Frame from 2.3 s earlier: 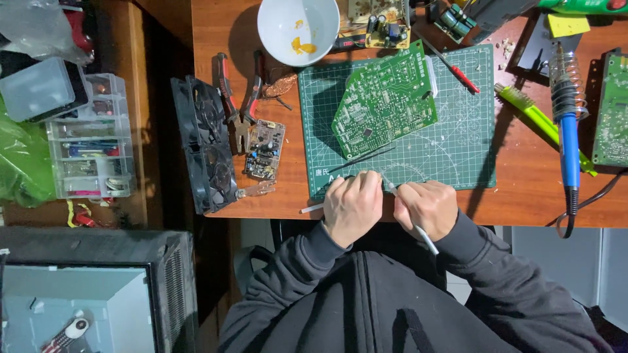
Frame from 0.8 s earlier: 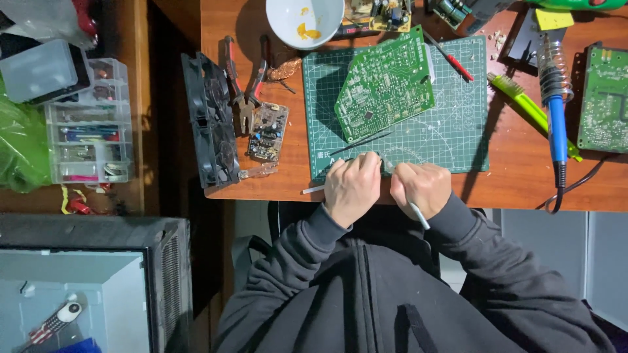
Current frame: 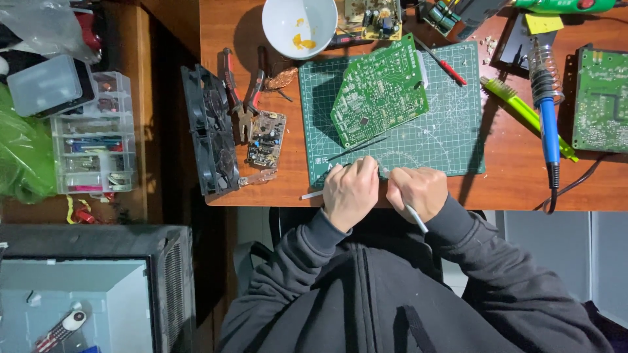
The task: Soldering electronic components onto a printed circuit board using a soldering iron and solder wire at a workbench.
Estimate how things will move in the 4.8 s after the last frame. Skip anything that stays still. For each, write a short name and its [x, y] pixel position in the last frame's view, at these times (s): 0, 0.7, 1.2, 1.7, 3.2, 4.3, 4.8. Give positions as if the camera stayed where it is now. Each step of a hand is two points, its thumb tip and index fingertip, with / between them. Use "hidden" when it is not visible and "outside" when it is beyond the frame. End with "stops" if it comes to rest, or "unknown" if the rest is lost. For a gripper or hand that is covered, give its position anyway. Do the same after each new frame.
silver craft knife: [405, 202] [403, 202] [401, 200] [405, 203] [418, 193] [426, 177] [436, 178]
left hand: [376, 167]/[372, 172] [376, 168]/[372, 173] [377, 168]/[372, 174] [376, 168]/[371, 171] [371, 177]/[364, 182] [379, 167]/[371, 167] [379, 167]/[370, 168]
right hand: [393, 180]/[402, 192] [388, 182]/[399, 189] [390, 177]/[400, 188] [392, 180]/[402, 192] [403, 171]/[414, 186] [416, 156]/[422, 165] [429, 151]/[431, 179]

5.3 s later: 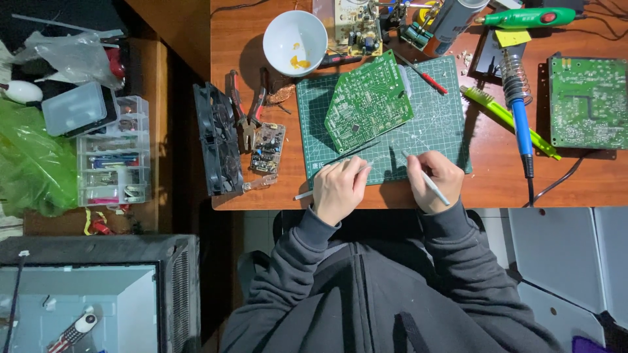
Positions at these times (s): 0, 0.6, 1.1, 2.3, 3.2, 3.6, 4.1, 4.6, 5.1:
silver craft knife: [426, 178] [422, 177] [417, 181] [408, 192] [396, 194] [393, 198] [395, 198] stops
right hand: [413, 154]/[416, 171] [407, 156]/[411, 167] [404, 161]/[410, 168] [393, 168]/[398, 185] [381, 175]/[390, 187] stops

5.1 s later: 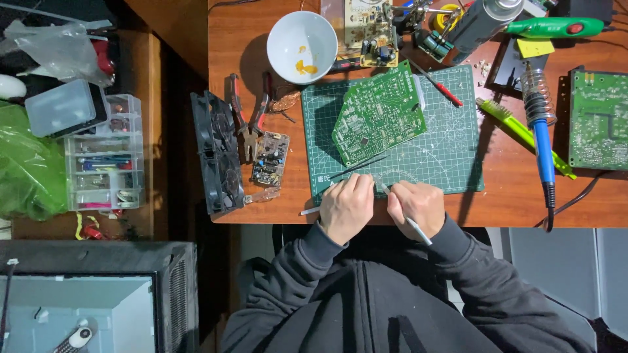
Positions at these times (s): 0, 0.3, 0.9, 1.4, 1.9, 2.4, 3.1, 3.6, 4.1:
silver craft knife: [406, 216] [404, 217] [400, 215] [399, 215] [401, 216] [397, 217] [442, 203] [457, 181] [455, 172]
left hand: [372, 183]/[367, 185] [372, 183]/[367, 187] [371, 184]/[368, 186] [371, 185]/[367, 188] [370, 184]/[366, 189] [364, 190]/[357, 199] [368, 187]/[367, 186] stops
right hand: [391, 195]/[399, 205] [388, 196]/[397, 206] [384, 193]/[392, 202] [382, 192]/[391, 200] [384, 190]/[393, 200] [383, 191]/[391, 200] [432, 175]/[430, 173] [458, 170]/[454, 157] [457, 171]/[455, 152]

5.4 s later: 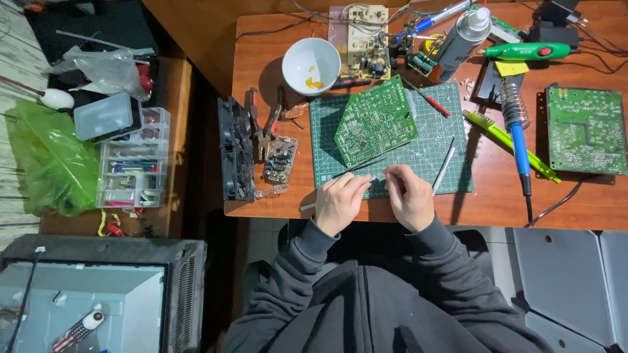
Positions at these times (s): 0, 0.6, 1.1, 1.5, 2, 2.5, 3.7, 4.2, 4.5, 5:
black tweezers: [359, 168] [359, 168] [359, 168] [361, 167] [365, 172] [366, 173] [375, 176] stops
thin translucent white stick: [310, 206] [310, 206] [296, 206] [301, 209] [315, 198] [314, 201] [313, 185] stops
left hand: [369, 183]/[372, 179] [370, 185]/[373, 183] [341, 169]/[343, 163] [352, 168]/[348, 163] [361, 178]/[356, 181] [361, 178]/[357, 179] [365, 182]/[375, 173] [372, 181]/[373, 178] stops
right hand: [389, 176]/[384, 174] [381, 178]/[378, 180] [395, 172]/[391, 173] [395, 172]/[393, 171] [403, 171]/[400, 170] [405, 172]/[407, 169] [409, 173]/[417, 168] stops

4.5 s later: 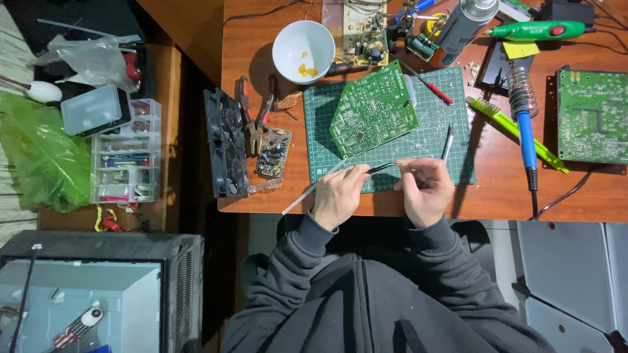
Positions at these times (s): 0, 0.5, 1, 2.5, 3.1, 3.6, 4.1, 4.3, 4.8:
black tweezers: [372, 171] [368, 171] [364, 166] [352, 151] stops
blue-handled soldering iron: [524, 123] [524, 123] [524, 123] [487, 169] [461, 139] [456, 157] [454, 177] [445, 181] [439, 181]
left hand: [368, 174]/[369, 172] [365, 173]/[368, 173] [360, 171]/[362, 170] [348, 158]/[348, 152] stops
right hand: [405, 166]/[410, 163] [406, 165]/[411, 158] [484, 158]/[508, 154] [507, 171]/[506, 169] [489, 146]/[467, 123] [479, 154]/[458, 144] [443, 156]/[444, 159] [434, 161]/[433, 169] [427, 162]/[426, 169]

